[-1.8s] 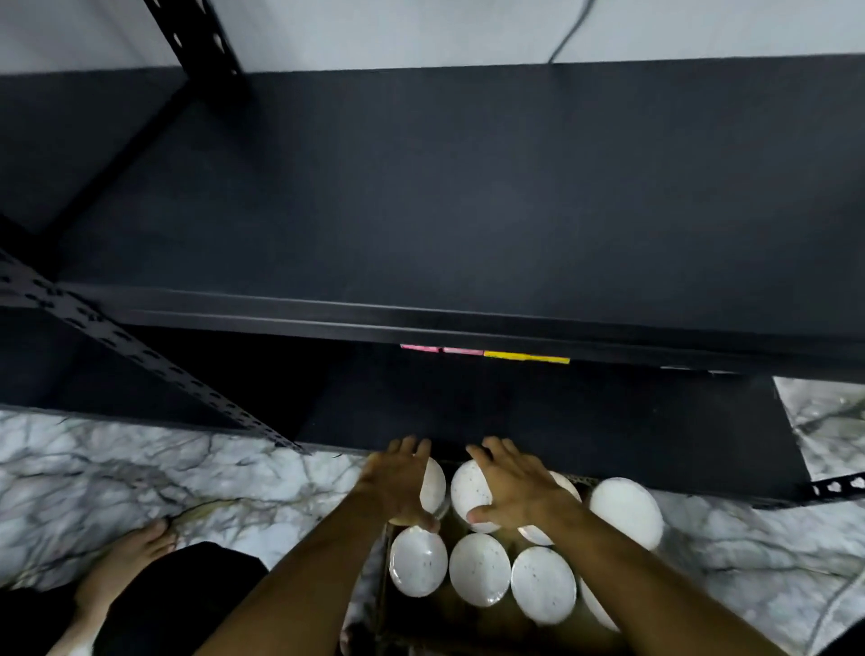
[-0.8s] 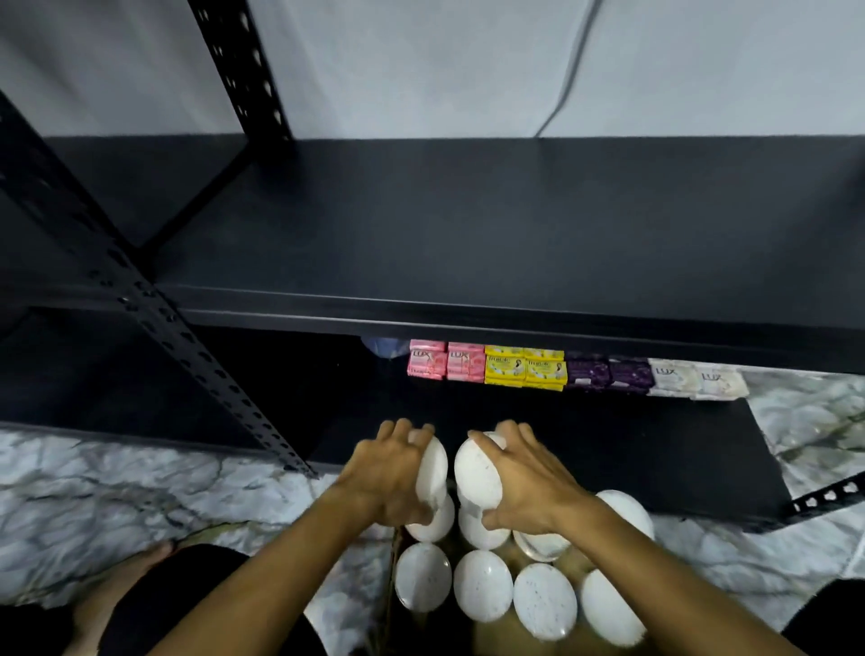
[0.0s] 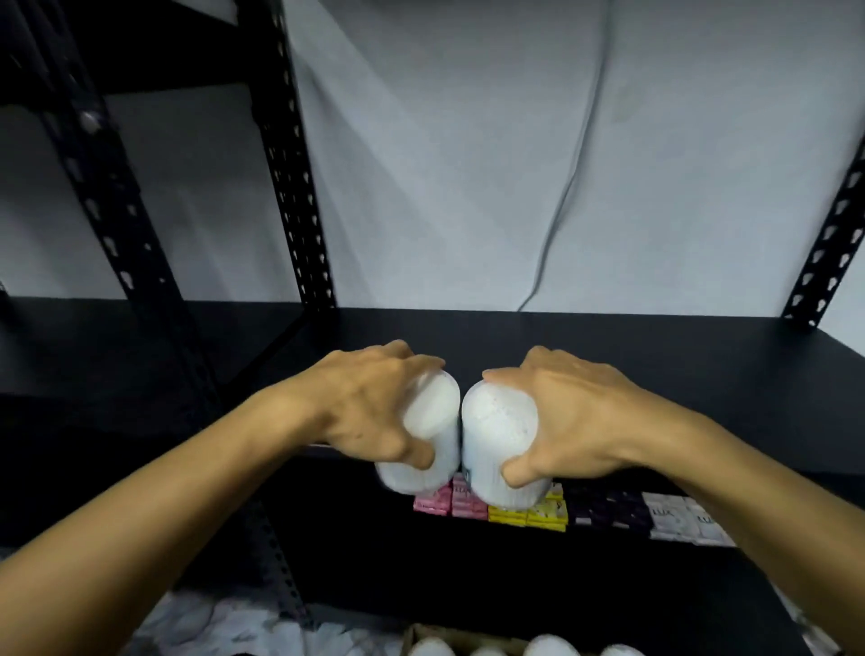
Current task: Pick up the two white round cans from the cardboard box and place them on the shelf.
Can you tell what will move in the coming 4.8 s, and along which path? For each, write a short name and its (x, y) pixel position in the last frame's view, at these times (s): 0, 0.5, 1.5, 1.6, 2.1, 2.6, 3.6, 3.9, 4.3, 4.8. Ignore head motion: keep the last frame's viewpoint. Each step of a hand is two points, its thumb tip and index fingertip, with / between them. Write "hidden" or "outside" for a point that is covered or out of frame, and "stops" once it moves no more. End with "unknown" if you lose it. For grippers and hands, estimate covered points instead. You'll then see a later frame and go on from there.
white round can: (422, 430) (407, 389) (400, 376) (400, 374) (364, 339) (349, 307) (349, 299) stops
white round can: (503, 441) (477, 388) (474, 374) (474, 374) (426, 339) (397, 306) (393, 299) stops
left hand: (435, 459)/(452, 354) (434, 393)/(414, 329) (416, 396)/(382, 341) (416, 393)/(383, 345) (375, 350)/(351, 314) (354, 313)/(336, 286) (353, 304)/(334, 276) (352, 305)/(320, 266) (372, 318)/(355, 277) (487, 451)/(479, 403)
right hand: (497, 477)/(471, 366) (463, 396)/(456, 333) (465, 409)/(487, 341) (463, 402)/(485, 343) (416, 354)/(430, 314) (384, 314)/(398, 284) (379, 306)/(394, 277) (380, 308)/(399, 260) (414, 324)/(427, 287) (536, 455)/(541, 416)

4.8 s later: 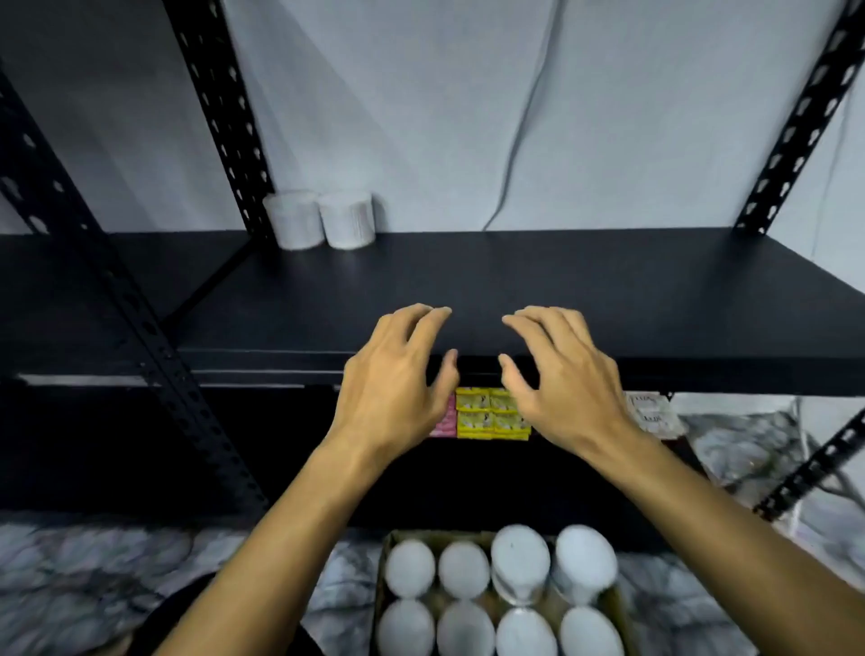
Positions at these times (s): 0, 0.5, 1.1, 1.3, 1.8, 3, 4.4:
white round can: (520, 559) (520, 559) (527, 553) (527, 552) (518, 530) (432, 337) (396, 291)
white round can: (584, 561) (584, 561) (579, 552) (578, 550) (569, 527) (514, 336) (473, 287)
left hand: (454, 354)/(444, 308) (541, 535)/(520, 471) (548, 581)/(520, 515) (548, 580)/(522, 519) (533, 560)/(512, 499) (453, 360)/(437, 285) (412, 303)/(376, 254)
right hand: (503, 356)/(508, 317) (576, 528)/(575, 494) (570, 580)/(566, 522) (566, 577)/(568, 523) (558, 560)/(562, 509) (491, 353)/(499, 280) (469, 310)/(485, 250)

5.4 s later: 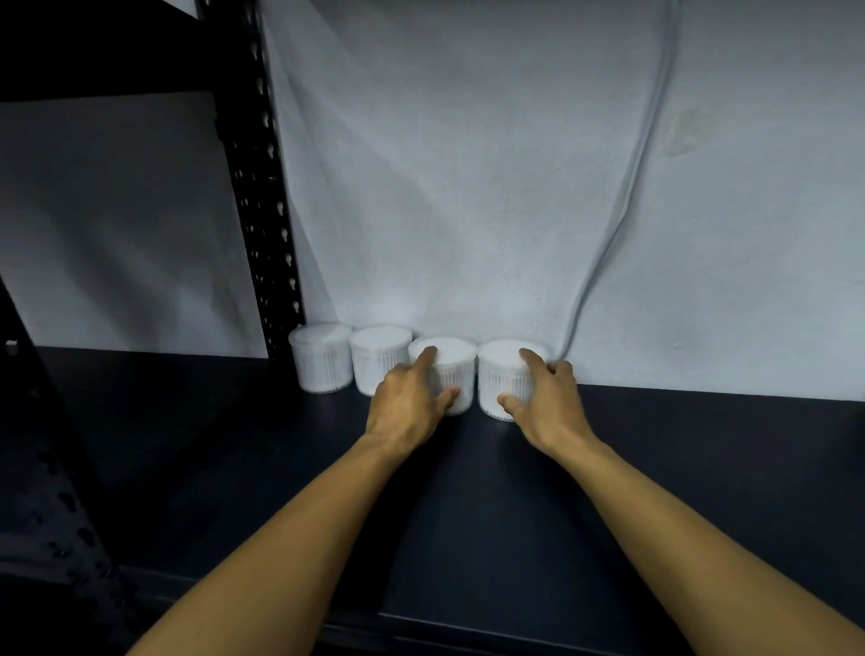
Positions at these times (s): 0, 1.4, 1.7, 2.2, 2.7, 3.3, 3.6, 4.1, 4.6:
left hand: (455, 387)/(430, 348) (458, 373)/(432, 334) (452, 376)/(418, 331) outside/(496, 594) outside outside outside outside outside
right hand: (502, 393)/(526, 345) (499, 380)/(522, 334) (509, 389)/(541, 326) (638, 613)/(636, 557) outside outside outside outside outside

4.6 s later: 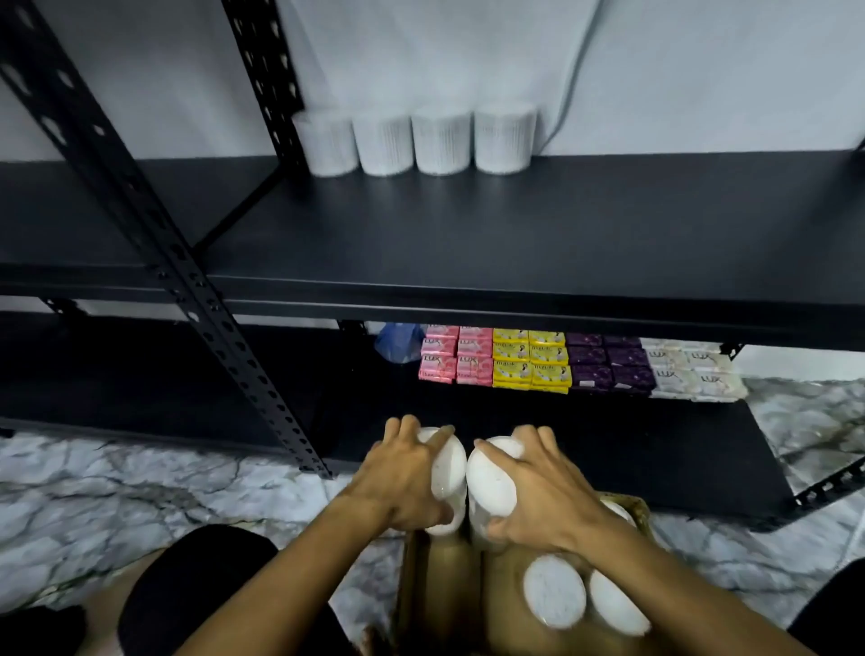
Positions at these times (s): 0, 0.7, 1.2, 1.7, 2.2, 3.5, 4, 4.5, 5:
white round can: (441, 477) (406, 328) (368, 239) (372, 230) (374, 220) (434, 162) stops
white round can: (495, 487) (492, 336) (457, 240) (451, 225) (460, 219) (500, 161) stops
left hand: (459, 509)/(452, 417) (419, 358)/(430, 242) (382, 242)/(389, 169) (380, 235)/(385, 158) (389, 244)/(351, 174) (448, 169)/(416, 123) (450, 173)/(407, 110) (480, 240)/(483, 212) (561, 477)/(556, 438)
right hand: (484, 521)/(471, 432) (480, 376)/(469, 292) (430, 242)/(426, 184) (427, 223)/(421, 158) (443, 243)/(474, 166) (489, 176)/(517, 119) (491, 178)/(524, 112) (550, 226)/(556, 200) (600, 501)/(594, 478)

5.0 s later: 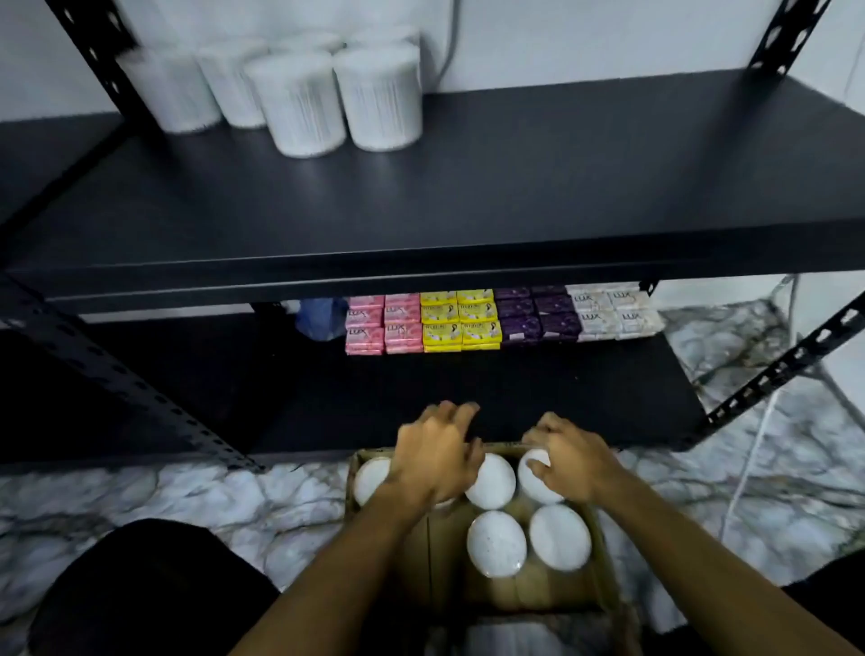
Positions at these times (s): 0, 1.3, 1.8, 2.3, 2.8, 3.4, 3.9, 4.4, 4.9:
white round can: (496, 544) (495, 539) (463, 495) (372, 386) (212, 241) (169, 182) (166, 179) (159, 180) (117, 146)
white round can: (560, 537) (545, 532) (519, 481) (461, 369) (348, 220) (280, 159) (272, 162) (271, 161) (206, 130)
left hand: (482, 438)/(477, 399) (523, 573)/(496, 507) (484, 521)/(457, 465) (390, 434)/(371, 341) (226, 286)/(218, 177) (182, 185)/(154, 116) (176, 174)/(127, 99) (174, 210)/(92, 130) (122, 167)/(52, 105)
right hand: (526, 454)/(520, 431) (545, 580)/(542, 528) (511, 520)/(506, 463) (459, 410)/(445, 330) (337, 260)/(335, 149) (243, 172)/(269, 87) (227, 181)/(262, 78) (254, 190)/(270, 105) (181, 144)/(198, 75)

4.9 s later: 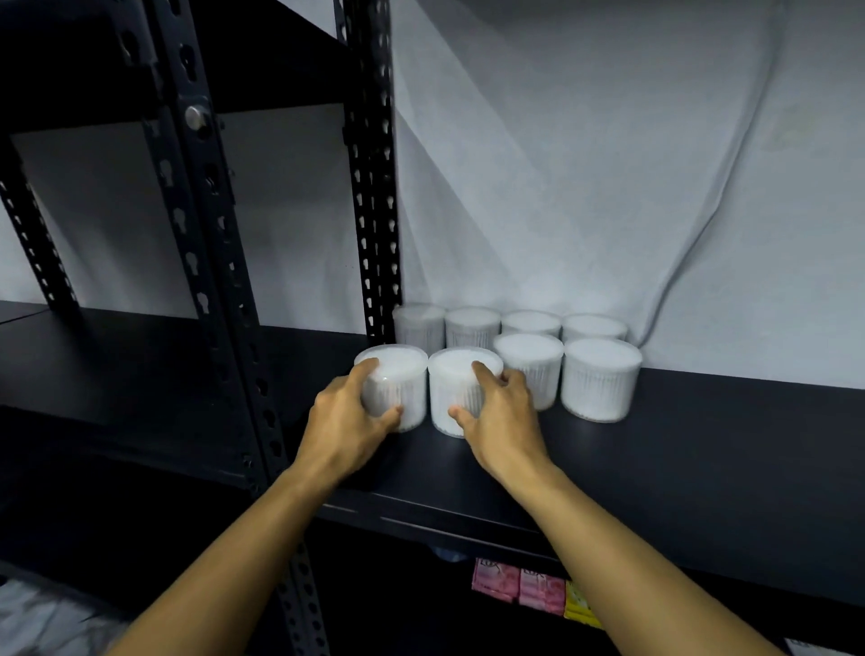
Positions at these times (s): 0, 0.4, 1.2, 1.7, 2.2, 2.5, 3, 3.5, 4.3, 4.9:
white round can: (393, 387) (392, 369) (399, 358) stops
white round can: (464, 390) (454, 370) stops
left hand: (399, 409)/(370, 359) (396, 385)/(370, 342) (405, 371)/(380, 330) (407, 372)/(379, 323) (451, 406)/(435, 364) (553, 529)/(557, 500) outside outside outside outside
right hand: (454, 405)/(477, 358) (445, 380)/(460, 347) (454, 375)/(464, 339) (445, 383)/(465, 331) (506, 443)/(514, 400) (630, 593)/(616, 561) outside outside outside outside

